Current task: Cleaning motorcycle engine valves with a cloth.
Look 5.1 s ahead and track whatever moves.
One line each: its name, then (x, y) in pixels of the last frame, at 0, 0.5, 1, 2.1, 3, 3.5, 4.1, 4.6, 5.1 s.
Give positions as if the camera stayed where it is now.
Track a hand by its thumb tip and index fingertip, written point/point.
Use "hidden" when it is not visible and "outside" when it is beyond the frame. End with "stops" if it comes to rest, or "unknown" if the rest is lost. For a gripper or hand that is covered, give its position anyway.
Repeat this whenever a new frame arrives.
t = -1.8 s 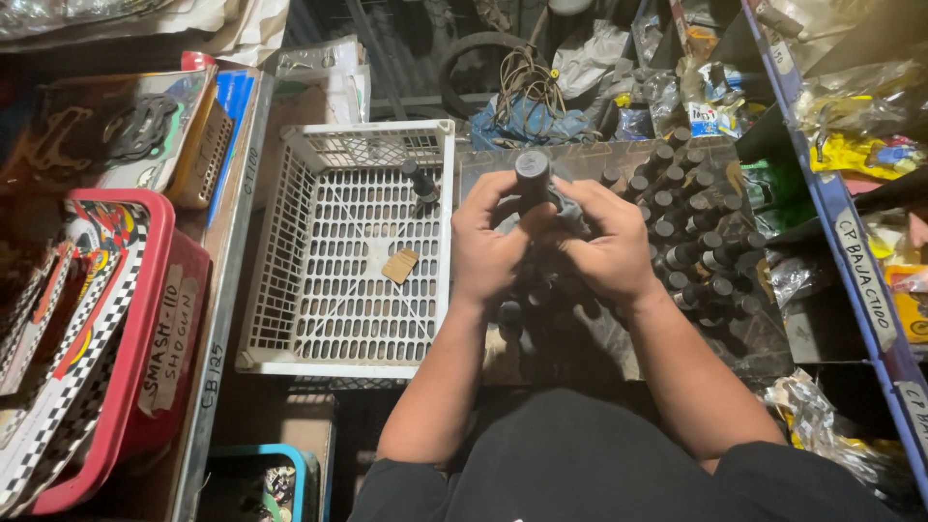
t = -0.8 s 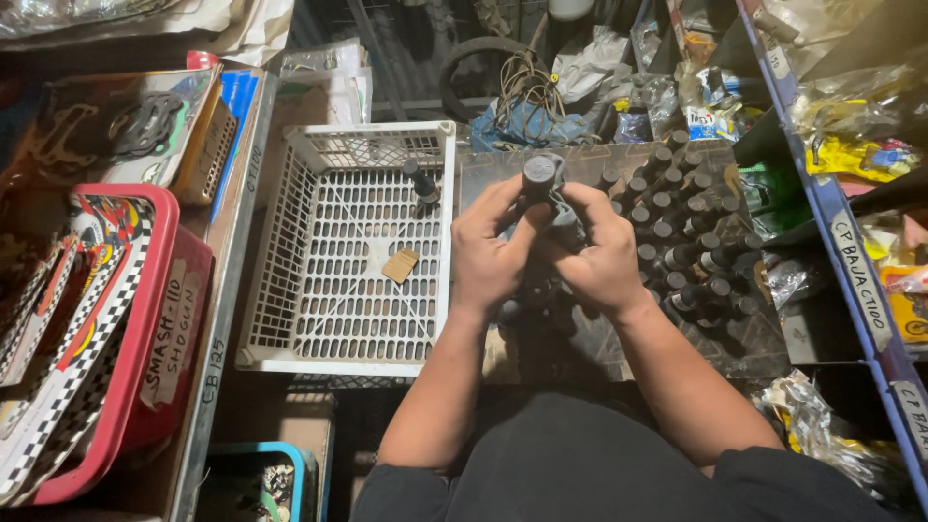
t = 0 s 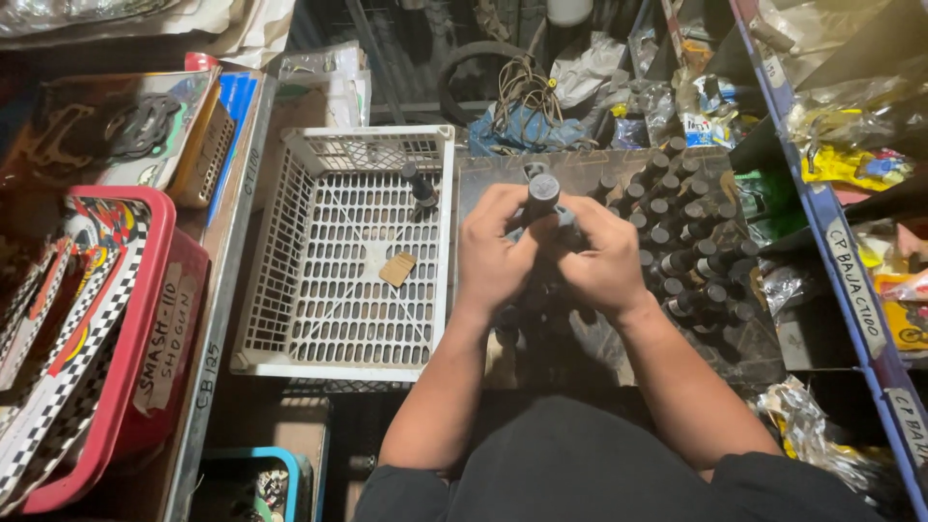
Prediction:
dark cylindrical engine valve: (541, 200) (542, 204) (537, 204) (527, 203) (522, 196) (525, 191) (538, 191) (536, 209) (525, 199)
grey-blue cloth: (566, 222) (565, 217) (566, 225) (563, 232) (582, 201) (557, 218) (568, 230) (570, 239) (560, 242)
left hand: (558, 215)/(547, 196) (557, 217)/(547, 196) (547, 212)/(535, 195) (551, 211)/(541, 192) (542, 209)/(535, 184) (537, 206)/(541, 175) (537, 208)/(548, 176) (557, 231)/(550, 196) (512, 212)/(544, 201)
right hand: (542, 217)/(541, 205) (542, 218)/(544, 201) (563, 215)/(557, 218) (559, 228)/(558, 209) (572, 206)/(608, 155) (520, 241)/(537, 197) (529, 245)/(545, 232) (534, 250)/(541, 240) (524, 276)/(535, 244)

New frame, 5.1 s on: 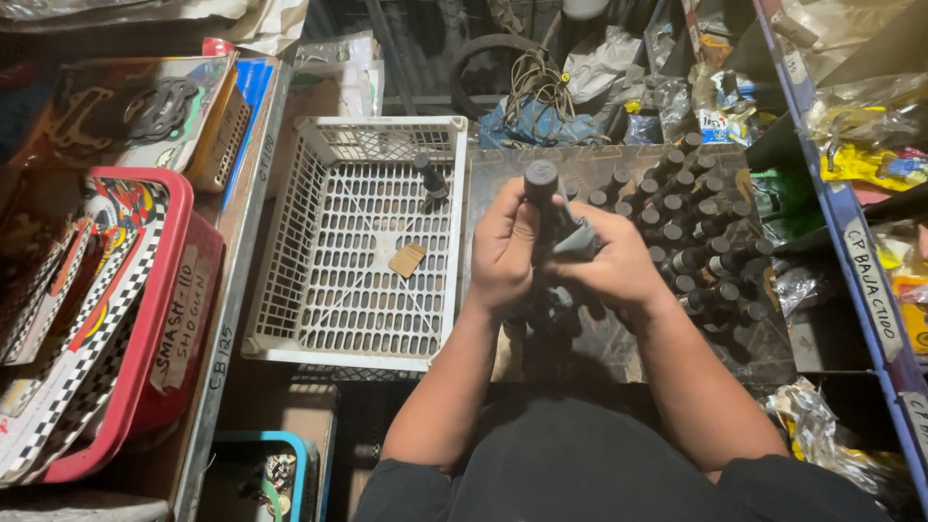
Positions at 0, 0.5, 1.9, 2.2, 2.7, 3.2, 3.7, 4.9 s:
dark cylindrical engine valve: (541, 190) (541, 202) (527, 205) (532, 196) (514, 199) (529, 191) (519, 189) (404, 188)
grey-blue cloth: (574, 235) (571, 250) (576, 202) (572, 205) (560, 200) (583, 168) (547, 230) (429, 189)
left hand: (527, 202)/(560, 193) (545, 215)/(555, 194) (566, 215)/(537, 195) (568, 209)/(534, 195) (546, 199)/(531, 189) (545, 204)/(542, 184) (508, 198)/(535, 186) (418, 193)/(400, 182)
right hand: (536, 268)/(548, 237) (535, 252)/(550, 261) (576, 241)/(560, 185) (554, 232)/(582, 194) (544, 220)/(535, 220) (567, 199)/(566, 170) (554, 237)/(534, 226) (433, 202)/(422, 181)

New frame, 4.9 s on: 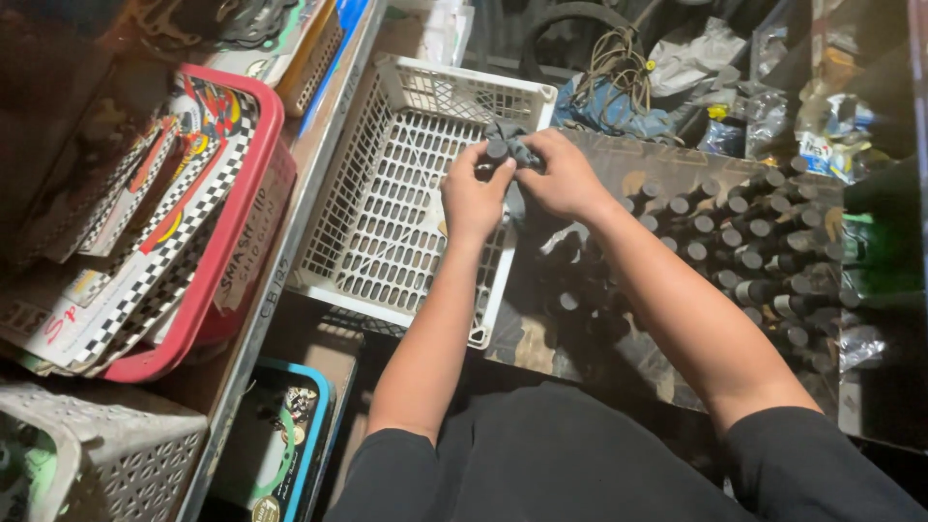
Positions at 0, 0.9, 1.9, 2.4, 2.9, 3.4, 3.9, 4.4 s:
dark cylindrical engine valve: (494, 155) (500, 151) (505, 173) stops
grey-blue cloth: (521, 162) (519, 153) (608, 179) (597, 219) (653, 189) (725, 245) (720, 251) (723, 238)
dark cylindrical engine valve: hidden hidden hidden (583, 243) (625, 190) (700, 205) (703, 211) (713, 215)
left hand: (510, 164)/(493, 148) (505, 159)/(500, 145) (556, 197)/(548, 171) (579, 250)/(562, 239) (632, 196)/(613, 180) (716, 224)/(702, 168) (701, 226)/(715, 174) (713, 231)/(722, 179)
right hand: (523, 177)/(515, 152) (528, 163)/(524, 147) (610, 196)/(609, 179) (599, 234)/(612, 222) (641, 207)/(651, 189) (705, 229)/(702, 203) (732, 221)/(736, 209) (712, 229)/(734, 198)

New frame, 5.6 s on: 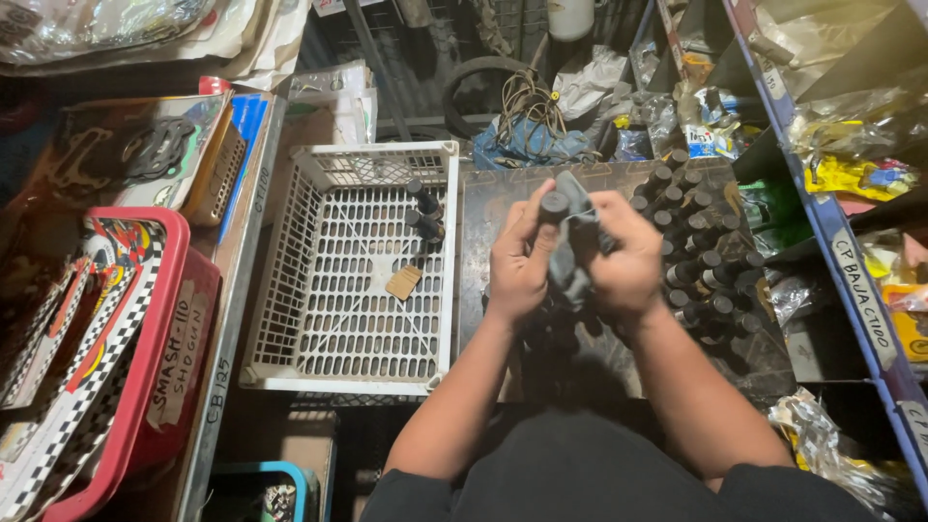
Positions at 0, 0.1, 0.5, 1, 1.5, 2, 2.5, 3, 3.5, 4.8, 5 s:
grey-blue cloth: (574, 239) (557, 249) (550, 248) (563, 261) stops
dark cylindrical engine valve: (551, 213) (533, 207) (517, 202) (550, 209) (551, 209) (551, 210) (552, 216) (550, 220) (539, 223) (544, 209) (523, 215)
left hand: (557, 225)/(552, 182) (537, 211)/(533, 169) (534, 216)/(520, 175) (564, 224)/(557, 193) (565, 227)/(555, 213) (568, 232)/(554, 202) (575, 230)/(548, 212) (574, 234)/(558, 212) (569, 230)/(546, 220) (551, 224)/(558, 195) (551, 222)/(546, 209)
right hand: (567, 224)/(561, 219) (552, 260)/(546, 238) (556, 270)/(536, 227) (543, 255)/(546, 245) (567, 255)/(552, 233) (563, 233)/(562, 238) (546, 238)/(554, 229) (550, 244)/(561, 243) (556, 236)/(562, 238) (548, 245)/(557, 250) (549, 249)/(561, 252)

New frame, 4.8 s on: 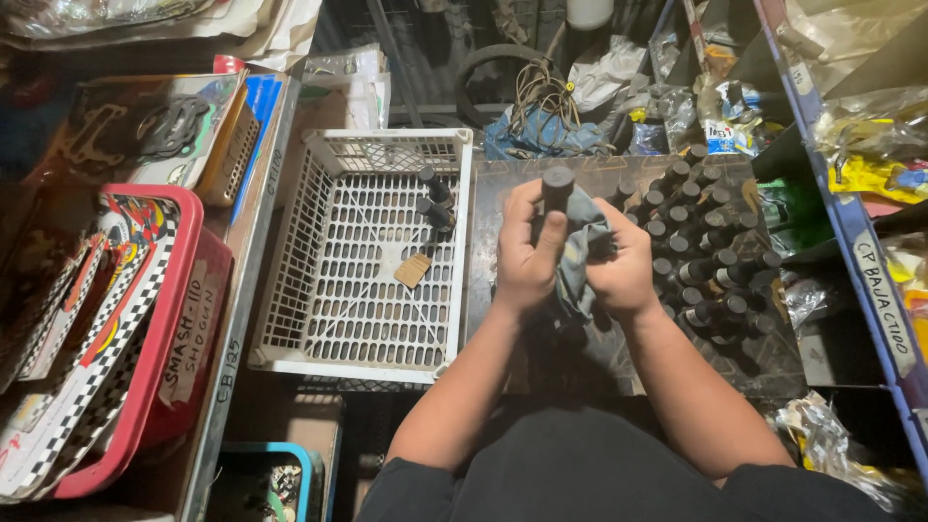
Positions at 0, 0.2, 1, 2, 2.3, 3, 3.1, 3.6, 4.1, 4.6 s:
grey-blue cloth: (580, 249) (578, 252) (565, 252) (581, 246) (616, 247) (569, 237) (564, 240) (553, 244) (555, 241) (551, 232)
dark cylindrical engine valve: (555, 196) (534, 202) (532, 197) (549, 185) (573, 185) (540, 179) (534, 182) (520, 180) stops
left hand: (562, 211)/(571, 183) (563, 209)/(557, 197) (550, 213)/(546, 195) (532, 204)/(550, 178) (583, 201)/(580, 178) (544, 201)/(539, 188) (528, 197)/(542, 184) (521, 201)/(541, 190) (528, 204)/(533, 190) (539, 200)/(546, 182)
right hand: (558, 234)/(567, 238) (560, 238)/(572, 241) (543, 253)/(548, 238) (557, 246)/(567, 227) (597, 241)/(604, 217) (538, 245)/(554, 226) (534, 240)/(547, 228) (535, 250)/(537, 222) (527, 247)/(536, 231) (519, 225)/(528, 220)

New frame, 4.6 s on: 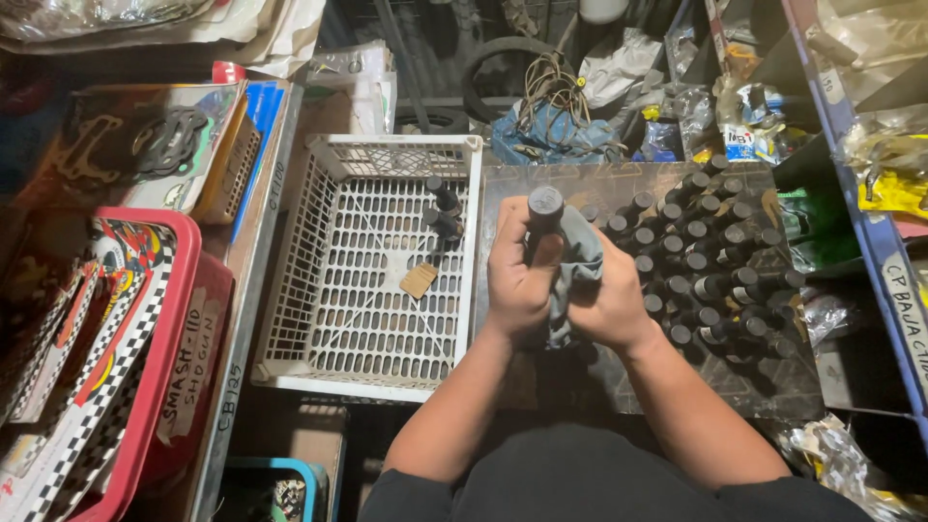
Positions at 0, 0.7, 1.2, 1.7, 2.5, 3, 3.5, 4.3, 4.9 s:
grey-blue cloth: (574, 267) (576, 270) (575, 282) (580, 289) (580, 287) (583, 284) (601, 288) (591, 277) (595, 272)
dark cylindrical engine valve: (544, 218) (545, 221) (553, 225) (545, 225) (556, 236) (552, 241) (564, 256) (556, 236) (559, 240)
left hand: (562, 234)/(568, 213) (558, 238)/(565, 216) (539, 238)/(559, 208) (533, 245)/(555, 229) (559, 252)/(566, 234) (572, 258)/(568, 229) (595, 271)/(588, 238) (582, 258)/(557, 240) (585, 255)/(566, 231)
right hand: (540, 259)/(549, 253) (542, 262)/(553, 251) (549, 274)/(557, 256) (556, 285)/(567, 286) (559, 286)/(559, 269) (553, 279)/(562, 265) (566, 275)/(564, 253) (563, 258)/(570, 256) (573, 253)/(575, 254)

